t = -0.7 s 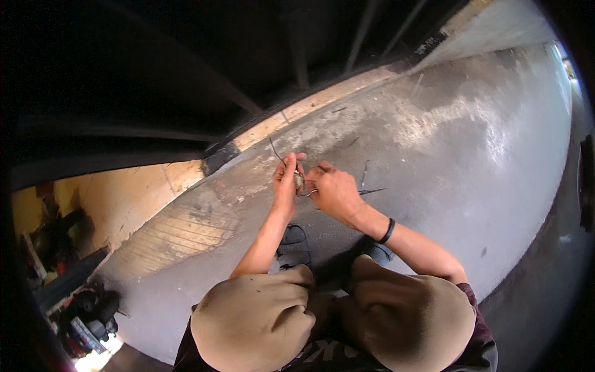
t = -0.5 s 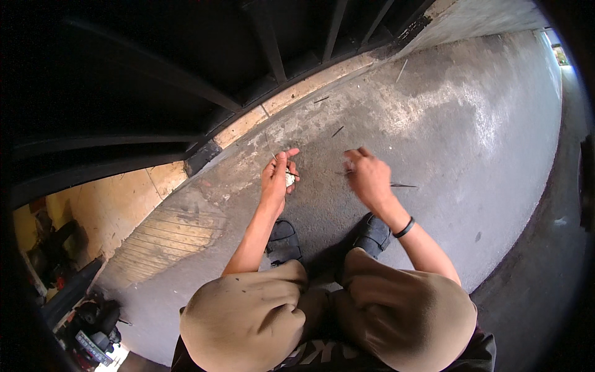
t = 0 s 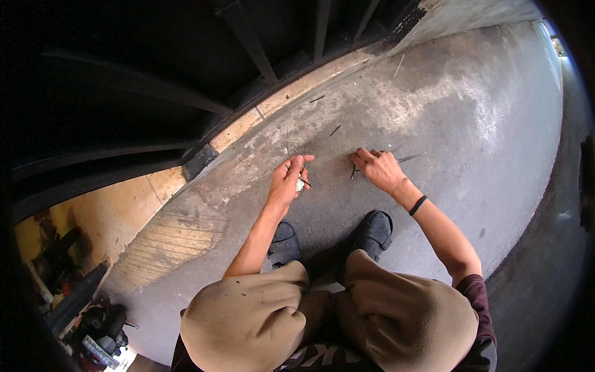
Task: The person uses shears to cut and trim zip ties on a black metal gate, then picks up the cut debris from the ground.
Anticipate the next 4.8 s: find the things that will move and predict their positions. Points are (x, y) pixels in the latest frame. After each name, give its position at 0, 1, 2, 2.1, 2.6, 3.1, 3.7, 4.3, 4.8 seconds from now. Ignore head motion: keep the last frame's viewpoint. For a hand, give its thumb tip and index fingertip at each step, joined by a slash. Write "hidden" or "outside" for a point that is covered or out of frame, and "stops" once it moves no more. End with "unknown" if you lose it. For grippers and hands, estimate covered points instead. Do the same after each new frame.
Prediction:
metal shears: (400, 160) (366, 109) (317, 179) (347, 166) (378, 127) (336, 157) (447, 177) hidden hidden
bunch of zip tie scraps with white wad: (299, 182) (283, 186) (284, 184) (282, 185) (288, 189) (292, 187) (261, 201) hidden hidden
black zip tie offcut: (317, 99) (317, 100) (281, 161) (277, 159) hidden hidden hidden hidden hidden
left hand: (301, 155)/(312, 160) (278, 164)/(290, 164) (287, 160)/(295, 162) (282, 161)/(291, 162) (284, 164)/(294, 169) (293, 161)/(302, 160) (276, 160)/(273, 171) unknown
right hand: (366, 165)/(358, 157) (330, 108)/(326, 103) (311, 175)/(304, 168) (333, 159)/(326, 149) (344, 136)/(341, 132) (330, 157)/(327, 150) (444, 139)/(426, 134) outside unknown

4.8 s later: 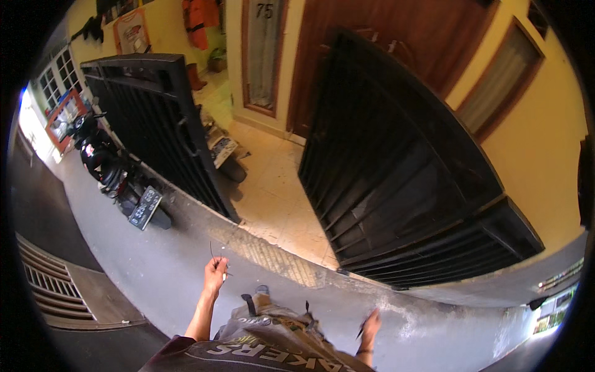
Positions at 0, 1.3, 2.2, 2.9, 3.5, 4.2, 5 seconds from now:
metal shears: (362, 329) (340, 33) (260, 4) (254, 23) (375, 110) (371, 139) (381, 135)
bunch of zip tie scraps with white wad: (224, 273) (267, 78) (286, 62) (294, 65) (300, 61) (305, 61) (287, 66)
black metal gate: (400, 167) (356, 62) (305, 29) (308, 44) (308, 44) hidden hidden
left hand: (226, 261)/(228, 264) (273, 71)/(272, 74) (296, 62)/(295, 64) (306, 66)/(304, 68) (311, 61)/(309, 63) (308, 58)/(308, 60) (288, 62)/(290, 64)
right hand: (378, 308)/(369, 318) (339, 27)/(370, 38) outside/(280, 16) (270, 23)/(268, 27) (372, 109)/(373, 116) (376, 135)/(379, 141) (369, 134)/(368, 139)

